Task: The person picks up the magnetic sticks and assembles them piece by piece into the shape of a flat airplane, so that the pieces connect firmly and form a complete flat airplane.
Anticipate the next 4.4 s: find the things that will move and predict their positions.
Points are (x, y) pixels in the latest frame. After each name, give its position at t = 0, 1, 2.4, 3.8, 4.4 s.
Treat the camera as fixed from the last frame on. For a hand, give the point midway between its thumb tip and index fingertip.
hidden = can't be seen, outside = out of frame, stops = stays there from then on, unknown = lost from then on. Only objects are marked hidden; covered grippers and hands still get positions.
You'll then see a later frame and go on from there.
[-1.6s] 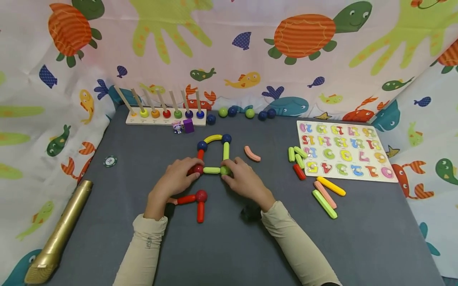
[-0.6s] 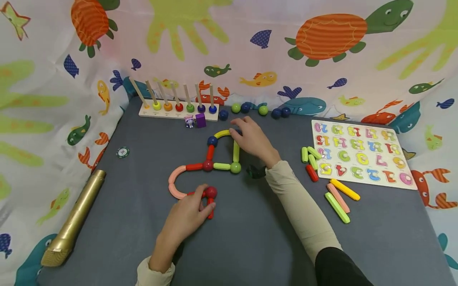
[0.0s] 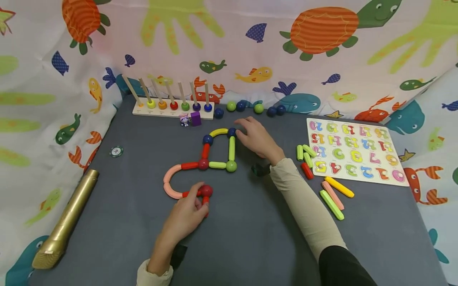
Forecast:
dark blue magnetic ball: (218, 113) (216, 112) (206, 222) stops
curved pink magnetic stick: (258, 151) (258, 151) (258, 151) (222, 231) (222, 235)
left hand: (210, 193) (208, 201) (208, 201) (208, 202) (216, 213)
right hand: (239, 128) (218, 118) (221, 203) (225, 234) (229, 232)

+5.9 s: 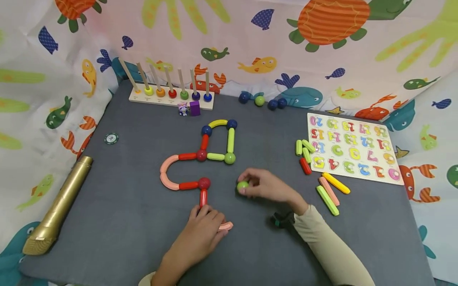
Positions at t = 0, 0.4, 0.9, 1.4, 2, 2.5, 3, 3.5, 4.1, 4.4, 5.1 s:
green magnetic ball: (243, 188) (239, 218) (239, 222) (239, 222) (239, 222) (239, 222) (239, 215) (241, 215) (237, 220) (236, 221) (236, 229)
short red magnetic stick: (305, 166) (305, 166) (283, 176) (260, 188) (238, 205) (238, 207) (243, 204) (254, 195) (277, 170) stops
long green magnetic stick: (328, 200) (328, 200) (328, 200) (328, 200) (328, 200) (328, 200) (328, 200) (328, 200) (320, 192) (264, 200) (236, 204)
left hand: (228, 229) (228, 229) (229, 231) (229, 231) (229, 230) (221, 204) (242, 218) (243, 219) (243, 221) (241, 221) (244, 226)
right hand: (242, 185) (237, 219) (295, 168) (260, 181) (235, 200) (236, 199) (244, 194) (260, 186) (319, 192) (268, 193) (237, 199)

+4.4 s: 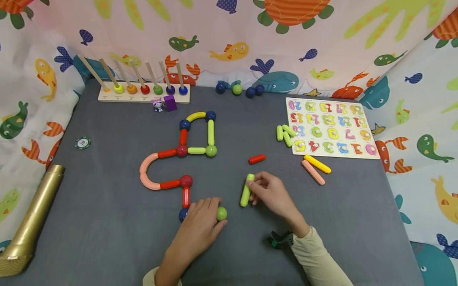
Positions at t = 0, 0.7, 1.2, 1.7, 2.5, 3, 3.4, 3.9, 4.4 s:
green magnetic ball: (221, 214) (221, 223) (221, 224) (220, 224) (221, 224) (221, 224) (222, 225) stops
long green magnetic stick: (247, 190) (219, 197) stops
green magnetic ball: (237, 89) (237, 89) (237, 89) (231, 117) (218, 175) stops
short green magnetic stick: (289, 130) (289, 130) (289, 130) (289, 130) (289, 130) (258, 137) (230, 142) (203, 180) (203, 183)
left hand: (227, 213) (229, 218) (228, 223) (228, 223) (229, 223) (228, 223) (228, 224) (229, 224) (221, 219)
right hand: (251, 183) (220, 192) (227, 146) (232, 101) (224, 169) (281, 134) (235, 145) (206, 182) (226, 167)

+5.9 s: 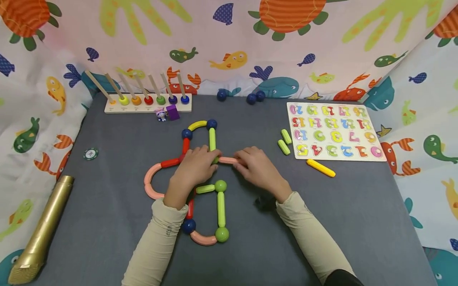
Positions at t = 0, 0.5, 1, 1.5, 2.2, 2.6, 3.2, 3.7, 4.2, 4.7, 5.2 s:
long pink magnetic stick: (228, 160) (233, 162) (233, 162) (235, 162) (238, 159) (238, 156) (243, 157) (242, 160) (242, 160) (241, 160) (238, 164)
long yellow magnetic stick: (321, 168) (311, 168) (228, 184) (238, 182) (238, 182) (238, 182) (238, 182) (237, 172) (235, 170) (234, 172) (233, 174)
dark blue magnetic ball: (222, 95) (222, 95) (222, 95) (221, 94) (247, 135) (249, 144) (251, 158) (251, 158) (251, 158) (251, 158) (250, 165)
left hand: (222, 162) (224, 161) (224, 160) (230, 158) (238, 160) (237, 157) (245, 159) (246, 163) (246, 160) (245, 163) (244, 166)
right hand: (238, 160) (307, 169) (234, 183) (223, 106) (245, 135) (248, 148) (256, 179) (240, 174) (242, 169) (241, 169) (249, 163)

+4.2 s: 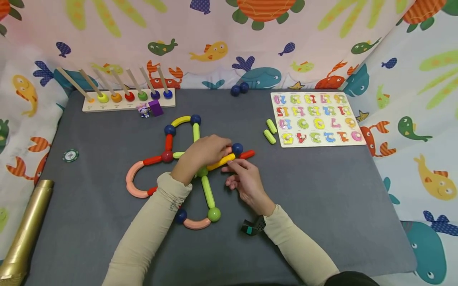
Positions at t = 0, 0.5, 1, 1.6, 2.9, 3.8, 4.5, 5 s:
green magnetic ball: (203, 172) (203, 172) (203, 172) (203, 172) (203, 172) (186, 187) (187, 188) hidden
long pink magnetic stick: (228, 153) (227, 152) (225, 156) (224, 158) (208, 162) (208, 162) (208, 162) (199, 158)
long yellow magnetic stick: (222, 162) (219, 164) (218, 166) (207, 172) (207, 172) (207, 172) (207, 172) (219, 169)
dark blue magnetic ball: (237, 149) (237, 149) (237, 157) (233, 164) (228, 168) stops
left hand: (232, 152) (232, 155) (231, 159) (230, 161) (198, 158) (193, 173) (175, 192) (223, 173)
right hand: (229, 162) (228, 161) (236, 155) (235, 160) (227, 165) (230, 165) (254, 150) (251, 155)

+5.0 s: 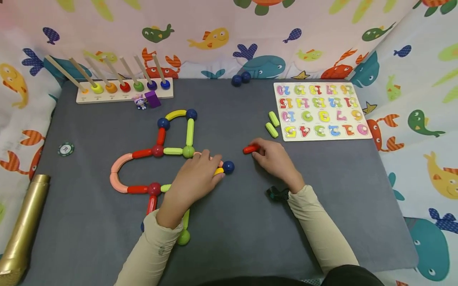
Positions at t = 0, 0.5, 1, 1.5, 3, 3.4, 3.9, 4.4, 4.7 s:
short red magnetic stick: (250, 149) (235, 158) (234, 154) stops
short green magnetic stick: (272, 130) (272, 130) (264, 139) (240, 164) (240, 171) stops
dark blue magnetic ball: (237, 80) (237, 80) (237, 80) (237, 80) (241, 142) stops
short green magnetic stick: (274, 118) (274, 118) (274, 118) (274, 118) (274, 118) (268, 128) (259, 141) (258, 158) (258, 134)
right hand: (252, 150) (239, 155) (267, 144) (244, 169) (240, 141) (261, 119) (262, 145) (259, 164) (260, 137)

